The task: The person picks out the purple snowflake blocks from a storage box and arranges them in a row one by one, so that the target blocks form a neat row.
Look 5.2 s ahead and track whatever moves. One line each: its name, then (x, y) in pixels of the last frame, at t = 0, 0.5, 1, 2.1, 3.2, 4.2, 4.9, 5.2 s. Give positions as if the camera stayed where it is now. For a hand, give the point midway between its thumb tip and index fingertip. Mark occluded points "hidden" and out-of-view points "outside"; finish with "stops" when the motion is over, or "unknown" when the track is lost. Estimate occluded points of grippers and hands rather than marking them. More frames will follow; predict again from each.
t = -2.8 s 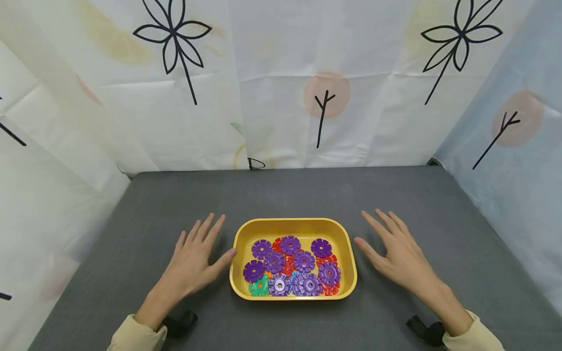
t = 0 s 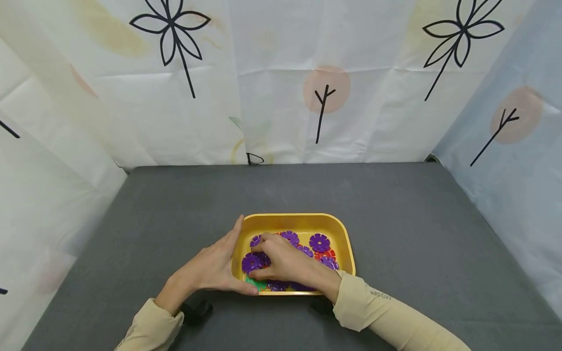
yellow plastic storage box: (293, 253) (292, 254) (293, 251) (280, 262) (278, 261) (278, 260) (281, 255) (281, 254)
purple snowflake block: (252, 264) (261, 249) (288, 230) (307, 190) (289, 204) (286, 199) stops
purple snowflake block: hidden hidden (276, 256) (263, 265) (262, 259) stops
purple snowflake block: (290, 239) hidden hidden (282, 248) (278, 243) stops
left hand: (249, 251) (248, 248) (251, 217) (245, 222) (241, 223) (241, 221) (243, 217) (244, 216)
right hand: (247, 269) (258, 258) (283, 236) (303, 193) (289, 206) (297, 198) (289, 231) (275, 247)

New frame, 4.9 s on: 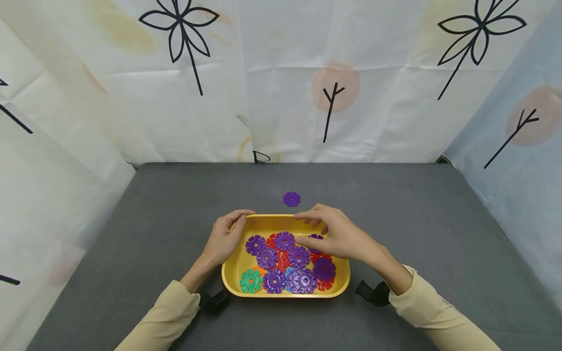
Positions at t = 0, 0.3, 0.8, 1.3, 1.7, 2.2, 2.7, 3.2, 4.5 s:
purple snowflake block: (267, 258) (267, 258) (267, 258) (269, 255) (267, 256) (267, 258) (268, 258) (278, 251) (317, 195)
right hand: (295, 232) (280, 247) (260, 255) (261, 259) (262, 259) (259, 261) (261, 262) (270, 253) (312, 197)

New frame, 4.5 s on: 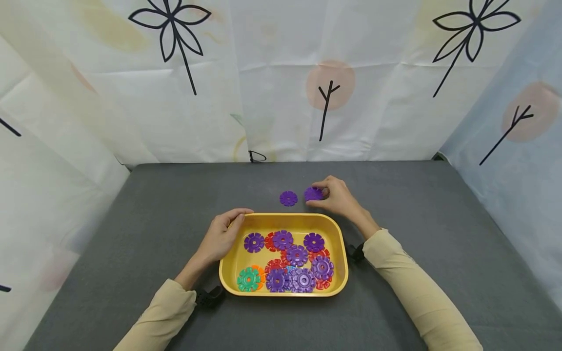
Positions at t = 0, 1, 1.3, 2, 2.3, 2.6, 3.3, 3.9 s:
purple snowflake block: (313, 195) (306, 199) (303, 199) stops
right hand: (309, 196) (308, 200) (305, 200) (308, 195) (304, 196) (287, 219) (270, 273) (270, 282)

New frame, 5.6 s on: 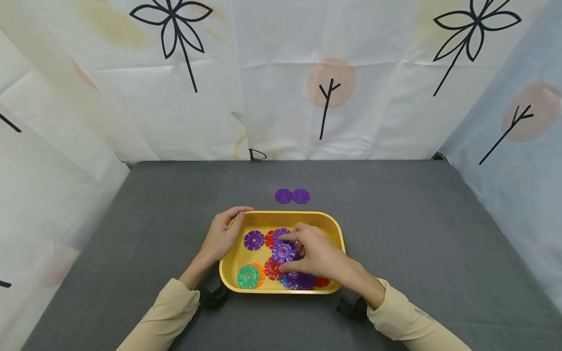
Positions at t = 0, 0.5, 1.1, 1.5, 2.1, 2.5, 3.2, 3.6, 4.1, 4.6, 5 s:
purple snowflake block: (284, 253) (301, 221) (325, 193) (321, 197) stops
right hand: (277, 257) (297, 224) (320, 195) (318, 197) (319, 197) (318, 196) (316, 187) (279, 195) (244, 235) (247, 247) (248, 253)

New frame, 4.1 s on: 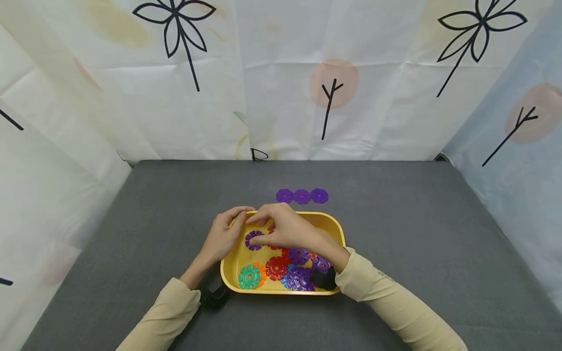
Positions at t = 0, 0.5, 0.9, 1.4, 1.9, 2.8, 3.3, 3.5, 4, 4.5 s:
purple snowflake block: (255, 240) (255, 240) (255, 250) (255, 251) (256, 252) (260, 242) (284, 212) (299, 200) (331, 189) (340, 196)
right hand: (246, 235) (248, 247) (249, 253) (250, 255) (251, 256) (254, 247) (279, 216) (295, 204) (329, 189) (336, 195)

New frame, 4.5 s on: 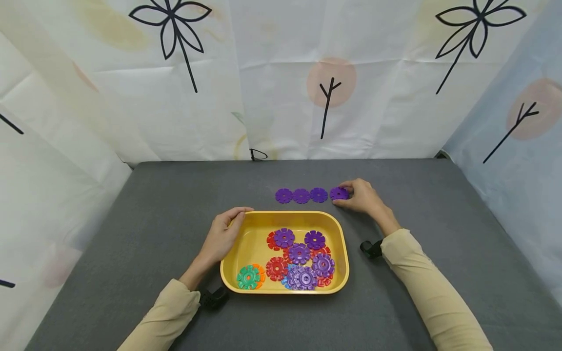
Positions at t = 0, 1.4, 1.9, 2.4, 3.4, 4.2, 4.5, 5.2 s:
purple snowflake block: (284, 238) (284, 238) (284, 238) (284, 238) (282, 241) (278, 246) (276, 247) (273, 243)
right hand: (335, 195) (335, 194) (320, 185) (280, 207) (274, 250) (270, 253) stops

